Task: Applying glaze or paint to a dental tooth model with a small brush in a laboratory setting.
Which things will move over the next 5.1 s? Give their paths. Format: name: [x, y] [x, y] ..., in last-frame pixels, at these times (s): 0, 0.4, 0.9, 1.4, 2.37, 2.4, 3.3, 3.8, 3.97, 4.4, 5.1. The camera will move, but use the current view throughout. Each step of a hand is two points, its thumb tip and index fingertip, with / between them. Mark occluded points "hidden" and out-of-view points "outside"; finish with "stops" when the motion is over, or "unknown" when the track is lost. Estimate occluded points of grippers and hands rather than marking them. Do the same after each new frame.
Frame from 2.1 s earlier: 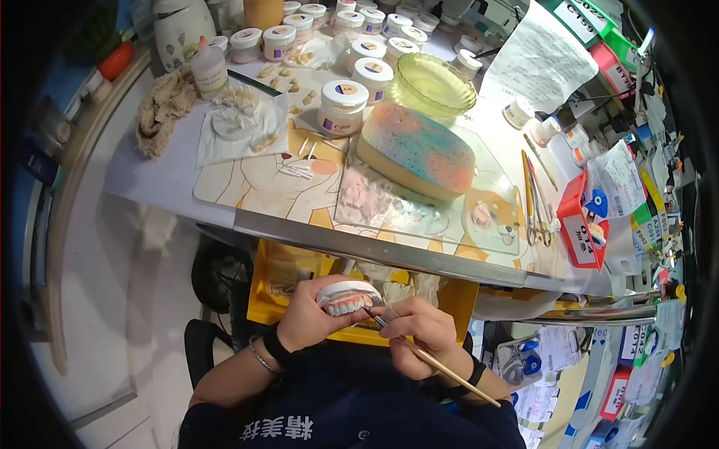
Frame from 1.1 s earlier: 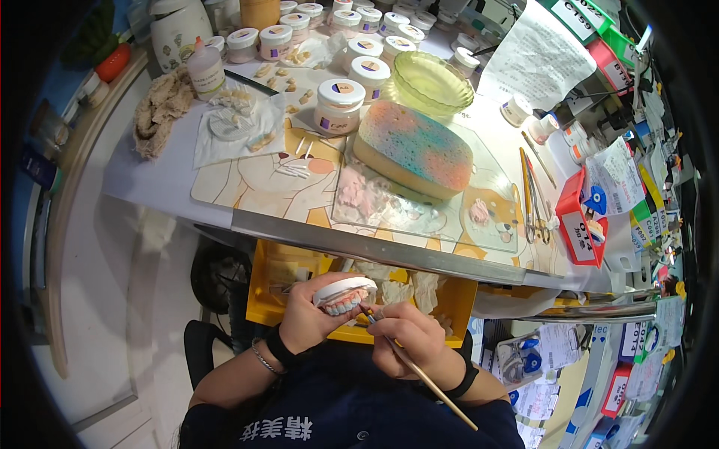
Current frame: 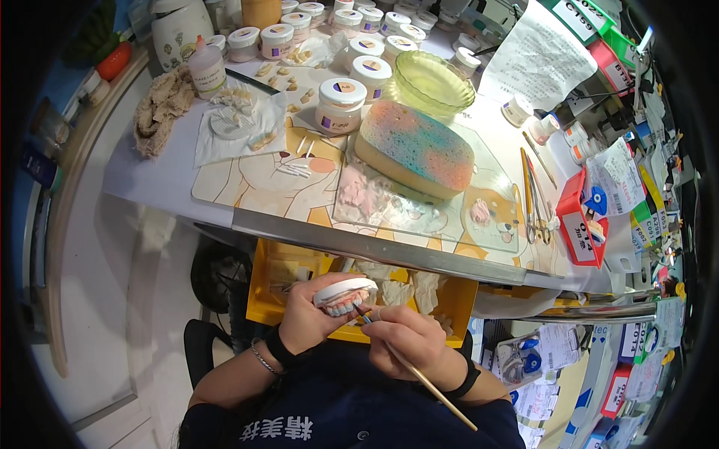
dental tooth model on white base: [345, 296] [345, 297] [345, 297] [345, 298] [344, 295] [343, 295] [341, 291] [339, 293] [342, 294] [271, 287] [169, 183]
long wooden brush with dark tip: [415, 369] [417, 373] [414, 370] [415, 372] [467, 291] [469, 280] [462, 328] [420, 357] [436, 346] [506, 126] [479, 271]
right hand: [377, 333]/[368, 329] [374, 337]/[371, 327] [379, 334]/[369, 329] [378, 335]/[368, 331] [433, 267]/[432, 252] [440, 253]/[440, 246] [423, 307]/[413, 294] [381, 326]/[375, 322] [406, 321]/[407, 289] [485, 112]/[483, 108] [472, 266]/[468, 256]

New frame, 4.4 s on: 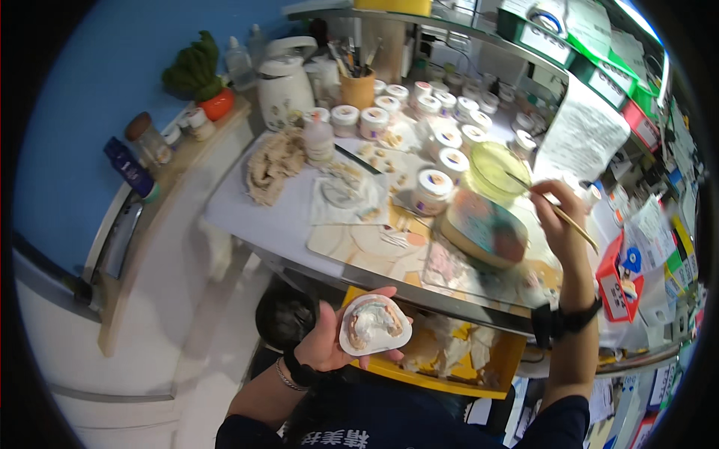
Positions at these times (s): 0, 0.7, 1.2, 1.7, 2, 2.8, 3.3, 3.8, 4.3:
dental tooth model on white base: [374, 324] [303, 234] [284, 213] [287, 209] stops
long wooden brush with dark tip: [553, 207] [528, 325] [509, 320] [525, 326] [531, 335] [557, 330] [552, 190] [517, 169] [517, 169]
small brush with red tip: hidden [577, 257] [577, 257] [577, 257] [577, 257] [577, 257] [582, 243] [587, 227] [508, 174]
left hand: [323, 300]/[391, 289] [259, 246]/[264, 206] [282, 232]/[239, 189] [276, 232]/[244, 196] [276, 232]/[245, 198] [278, 229]/[246, 202] [220, 245]/[202, 220] [214, 247]/[203, 227] [177, 274]/[187, 264]
right hand: [537, 197]/[535, 193] [521, 322]/[518, 314] [502, 315]/[498, 311] [523, 327]/[518, 322] [531, 335]/[525, 329] [552, 342]/[549, 331] [569, 202]/[561, 199] [587, 244]/[591, 240] [562, 178]/[563, 162]

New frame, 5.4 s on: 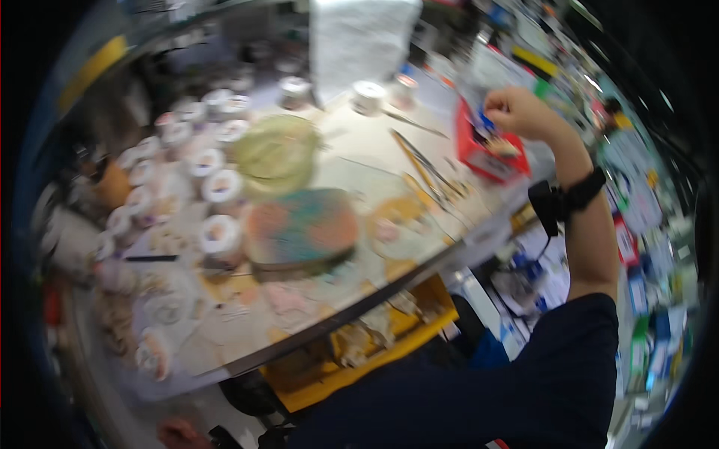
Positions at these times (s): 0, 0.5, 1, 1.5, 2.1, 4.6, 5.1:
left hand: [169, 425]/[179, 425] [426, 367]/[444, 325] [469, 318]/[475, 307] [458, 286]/[468, 277] [412, 336]/[419, 318] [171, 422]/[148, 399] unknown
right hand: [493, 116]/[494, 116] [584, 166]/[577, 156] [512, 208]/[507, 185] [476, 276]/[475, 258] [495, 278]/[496, 279] [660, 202]/[651, 190] unknown

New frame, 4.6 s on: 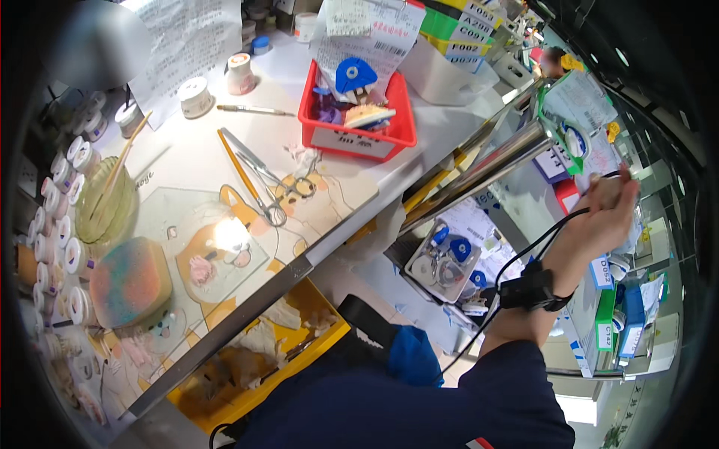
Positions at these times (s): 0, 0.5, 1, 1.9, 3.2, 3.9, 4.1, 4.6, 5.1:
white-lidded jar of blue powder: hidden hidden hidden hidden hidden hidden hidden [238, 124] [304, 185]

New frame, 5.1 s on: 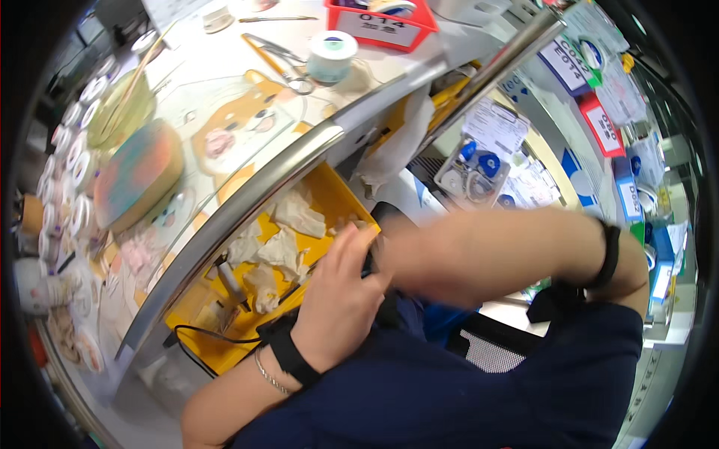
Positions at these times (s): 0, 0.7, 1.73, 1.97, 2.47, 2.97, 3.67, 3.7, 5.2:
left hand: [374, 290]/[391, 273] [377, 370]/[381, 366] [381, 352]/[404, 347] [382, 348]/[405, 345] [381, 341]/[407, 336] [399, 332]/[391, 334] [405, 343]/[420, 335] [406, 339]/[418, 333] [404, 290]/[404, 286]
right hand: [430, 288]/[409, 278] [414, 365]/[410, 352] [426, 360]/[436, 356] [415, 345]/[424, 341] [412, 338]/[420, 333] [417, 343]/[423, 337] [424, 341]/[424, 330] [423, 339]/[421, 327] [396, 318]/[392, 309]

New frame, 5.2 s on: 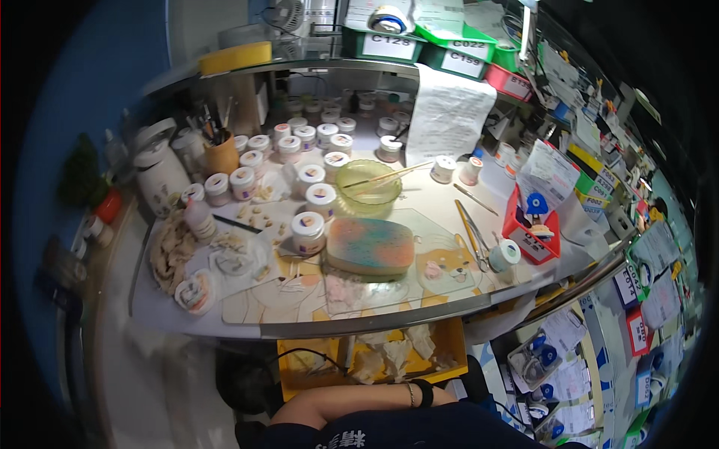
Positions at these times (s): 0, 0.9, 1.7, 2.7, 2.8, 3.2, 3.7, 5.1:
small brush with red tip: [380, 185] [380, 185] [380, 185] [380, 185] [380, 185] [380, 185] [393, 178] [409, 321]
white-lidded jar of blue powder: [504, 255] [504, 255] [504, 254] [383, 367] [379, 367] [363, 379] [302, 371] [297, 339]
left hand: [452, 419]/[450, 419] [452, 423]/[445, 418] [435, 388]/[437, 383] [400, 389]/[387, 363] [396, 388]/[384, 363] [378, 403]/[377, 373] [319, 395]/[308, 353] [309, 362]/[296, 318]
right hand: [438, 434]/[435, 430] [442, 421]/[438, 417] [496, 260]/[512, 242] [375, 380]/[395, 360] [369, 379]/[389, 361] [397, 323]/[383, 349] [411, 171]/[411, 179] [410, 339]/[407, 324]

